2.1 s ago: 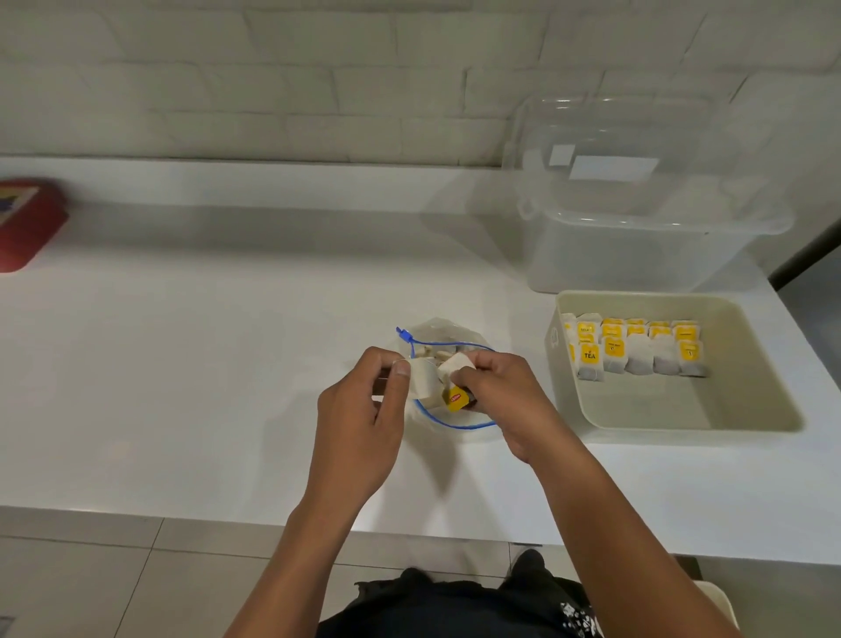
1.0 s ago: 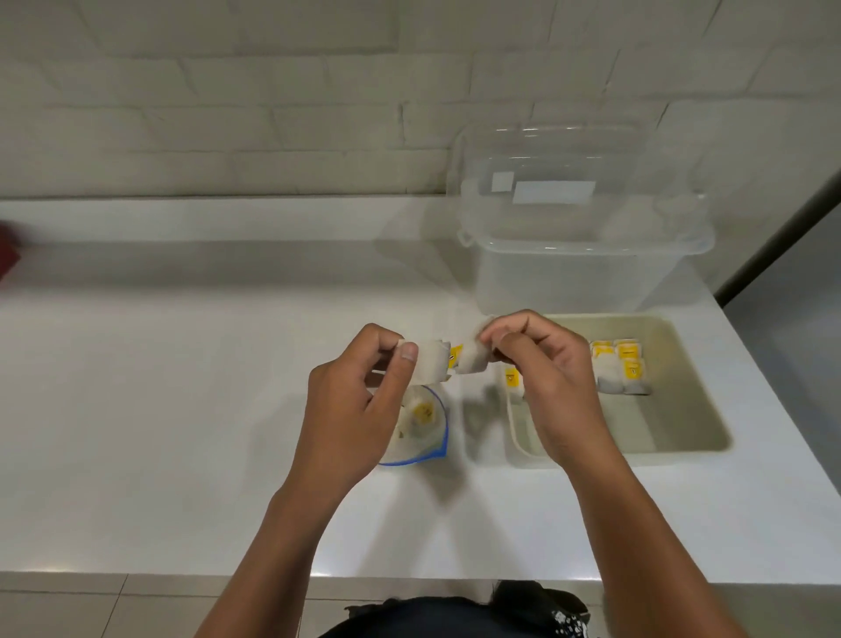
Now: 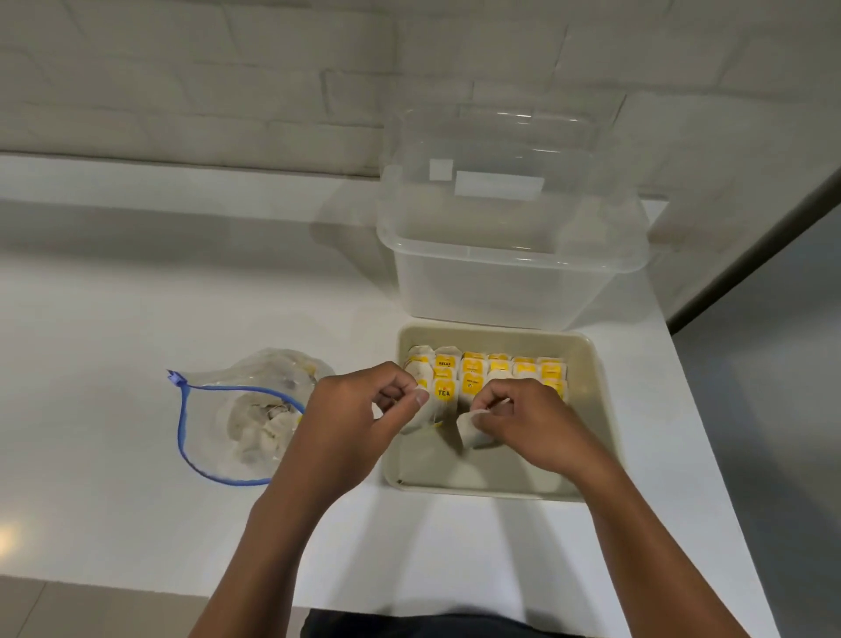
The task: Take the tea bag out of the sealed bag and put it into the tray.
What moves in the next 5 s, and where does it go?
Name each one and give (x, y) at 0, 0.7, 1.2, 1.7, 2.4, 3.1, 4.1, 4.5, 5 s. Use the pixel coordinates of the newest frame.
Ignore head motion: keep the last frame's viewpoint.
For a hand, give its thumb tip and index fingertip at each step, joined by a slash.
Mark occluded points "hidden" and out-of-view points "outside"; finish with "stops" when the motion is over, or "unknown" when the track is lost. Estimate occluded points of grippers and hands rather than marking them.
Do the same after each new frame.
white tea bag with yellow tag: (476, 429) (474, 412) (469, 412) (469, 404) stops
white tea bag with yellow tag: (418, 410) (422, 413) (421, 414) (431, 413) (503, 408) stops
left hand: (422, 395)/(414, 403) (422, 401)/(416, 409) (421, 400)/(412, 410) (431, 402)/(421, 410) (513, 389)/(506, 379) (444, 393)/(450, 389) (448, 393)/(454, 389) (454, 393)/(462, 389) (317, 410)/(327, 398)
right hand: (476, 416)/(475, 421) (479, 403)/(480, 403) (476, 400)/(477, 401) (475, 388)/(484, 386) (513, 417)/(522, 416) (521, 406)/(519, 412) (543, 395)/(533, 412) (494, 394)/(487, 404) (333, 411)/(324, 418)

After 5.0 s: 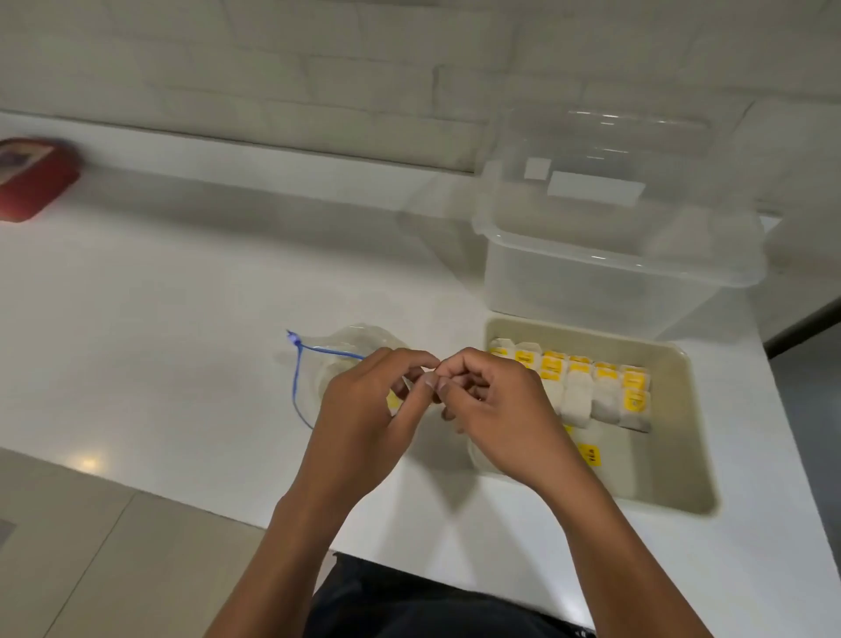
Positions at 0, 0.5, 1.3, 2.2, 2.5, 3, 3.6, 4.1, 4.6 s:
clear zip bag with blue seal: (336, 368) (353, 377) (342, 375) (350, 377) (359, 377) stops
white tea bag with yellow tag: hidden hidden (330, 386) (308, 390) (311, 387) (304, 367) (353, 350) (499, 380) (562, 418)
white tea bag with yellow tag: hidden hidden hidden hidden (319, 365) (339, 375) (414, 332) (576, 373) (628, 405)
left hand: (426, 378)/(436, 369) (315, 399)/(319, 367) (315, 398)/(336, 360) (301, 388)/(301, 395) (304, 380)/(298, 388) (303, 360)/(295, 371) (359, 346)/(344, 339) (499, 377)/(507, 378) (570, 419)/(563, 406)
right hand: (439, 382)/(432, 386) (370, 396)/(356, 376) (344, 381)/(338, 386) (366, 367)/(366, 368) (358, 372)/(340, 366) (371, 363)/(367, 356) (446, 360)/(429, 333) (568, 380)/(581, 385) (633, 428)/(630, 427)

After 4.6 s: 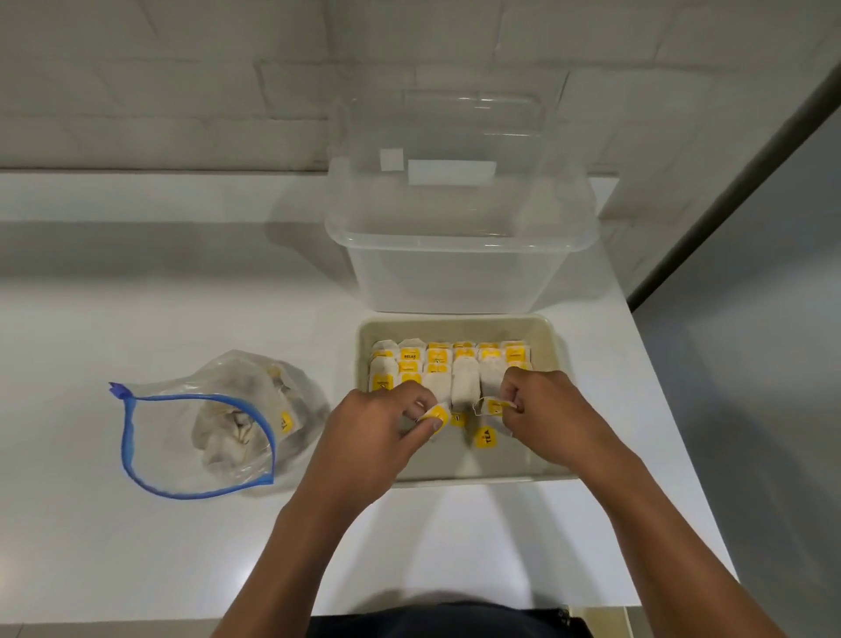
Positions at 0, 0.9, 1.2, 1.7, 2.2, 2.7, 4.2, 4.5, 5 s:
clear zip bag with blue seal: (217, 425) (217, 425) (217, 425) (217, 425) (217, 425) (217, 425) (217, 425) (205, 417) (158, 432)
white tea bag with yellow tag: (435, 417) (426, 417) (444, 415) (520, 411) (524, 394) stops
left hand: (442, 416)/(435, 404) (430, 420)/(422, 413) (449, 413)/(443, 412) (523, 406)/(516, 406) (521, 372)/(519, 373) (516, 368)/(504, 363) (160, 471)/(155, 437) (133, 461)/(139, 407) (126, 469)/(127, 426)
right hand: (511, 406)/(507, 406) (512, 377)/(504, 368) (518, 339)/(513, 338) (573, 346)/(571, 337) (564, 352)/(562, 340) (563, 352)/(561, 339) (200, 444)/(181, 436) (209, 416)/(223, 411) (162, 450)/(154, 464)

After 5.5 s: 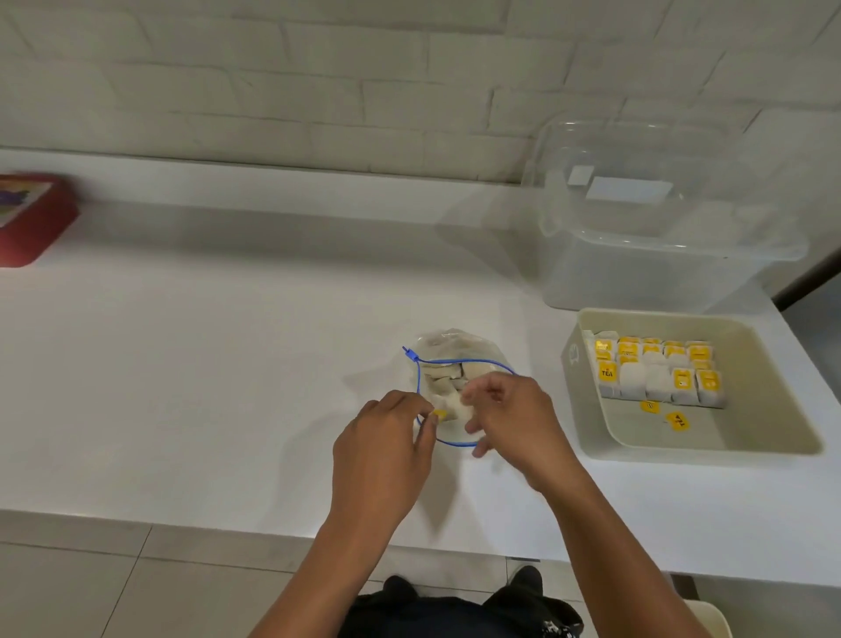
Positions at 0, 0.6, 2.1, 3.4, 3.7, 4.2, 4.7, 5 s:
clear zip bag with blue seal: (455, 384) (459, 385) (473, 396) stops
white tea bag with yellow tag: (439, 416) (433, 425) (442, 424) (617, 358) (601, 362) (606, 359) (617, 360) (618, 360)
white tea bag with yellow tag: hidden hidden (459, 389) (646, 363) (608, 410) (586, 399) (583, 388) (591, 400)
left hand: (428, 413)/(430, 415) (432, 415)/(426, 419) (437, 412)/(429, 420) (616, 346)/(617, 349) (599, 354)/(601, 350) (600, 354)/(607, 350) (609, 355)/(618, 352) (610, 354)/(619, 352)
right hand: (477, 396)/(461, 399) (451, 367)/(451, 370) (463, 389)/(461, 382) (657, 355)/(652, 362) (611, 403)/(618, 400) (598, 387)/(600, 391) (593, 365)/(599, 366) (618, 396)/(606, 402)

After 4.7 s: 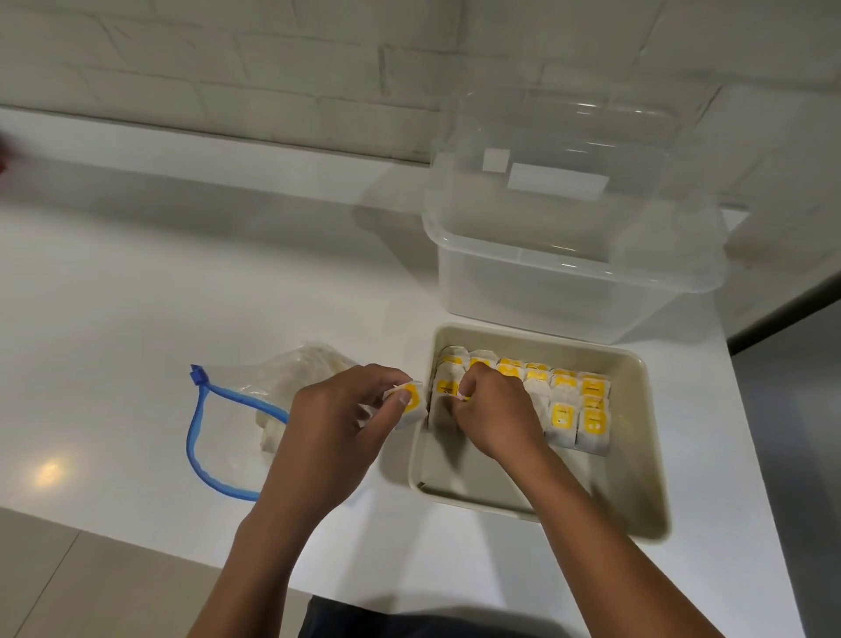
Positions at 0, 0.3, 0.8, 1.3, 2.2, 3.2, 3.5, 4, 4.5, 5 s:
white tea bag with yellow tag: (409, 401) (410, 400) (413, 402) (410, 400) (408, 399) (466, 393) (482, 425) (474, 427) (472, 419) (472, 419)
left hand: (402, 393)/(410, 392) (405, 392)/(413, 391) (407, 392)/(415, 394) (404, 391)/(412, 391) (402, 392)/(410, 392) (468, 386)/(468, 378) (455, 372)/(453, 359) (425, 397)/(429, 372) stops
right hand: (450, 391)/(462, 391) (460, 431)/(449, 436) (445, 418)/(453, 410) (448, 428)/(435, 429) (456, 393)/(464, 399) (471, 405)/(464, 373) (487, 428)/(495, 430) (493, 431)/(493, 435) (492, 416)/(492, 430) (481, 401)/(496, 422)

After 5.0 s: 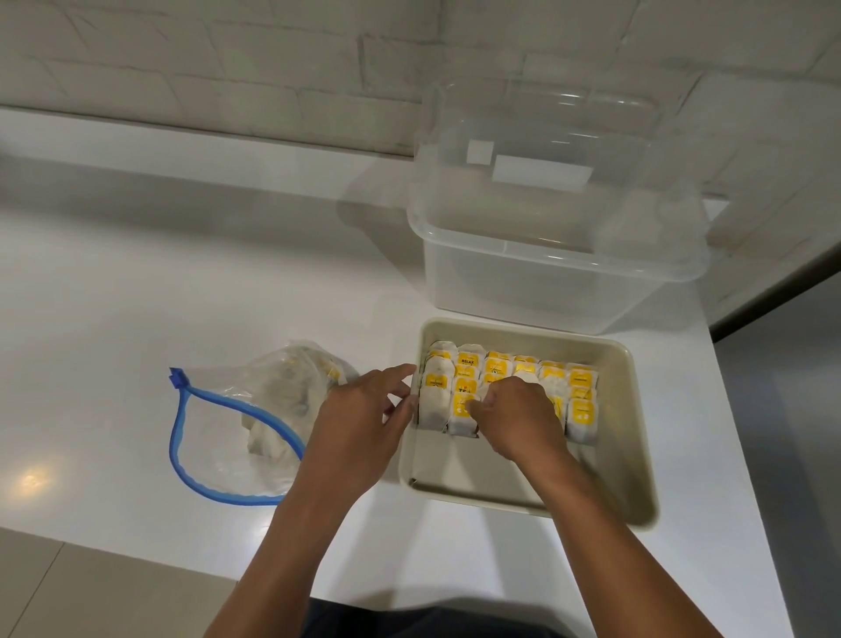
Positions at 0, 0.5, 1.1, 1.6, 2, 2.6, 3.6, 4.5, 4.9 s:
clear zip bag with blue seal: (252, 421) (252, 421) (252, 421) (244, 425) (249, 419) (218, 463) (186, 426) (185, 394) (164, 445)
white tea bag: hidden hidden hidden hidden hidden hidden (150, 398) (147, 377) (161, 346)
left hand: (411, 397)/(416, 365) (394, 409)/(400, 382) (196, 469)/(196, 439) (181, 445)/(197, 387) (188, 456)/(189, 372) (174, 454)/(190, 406) (144, 388)/(151, 396) (140, 367)/(159, 375) (146, 349)/(158, 346)
right hand: (471, 396)/(486, 417) (450, 387)/(452, 406) (230, 462)/(206, 453) (298, 430)/(302, 389) (260, 413)/(262, 417) (217, 434)/(210, 455) (168, 384)/(164, 382) (195, 379)/(203, 368) (209, 365)/(204, 382)

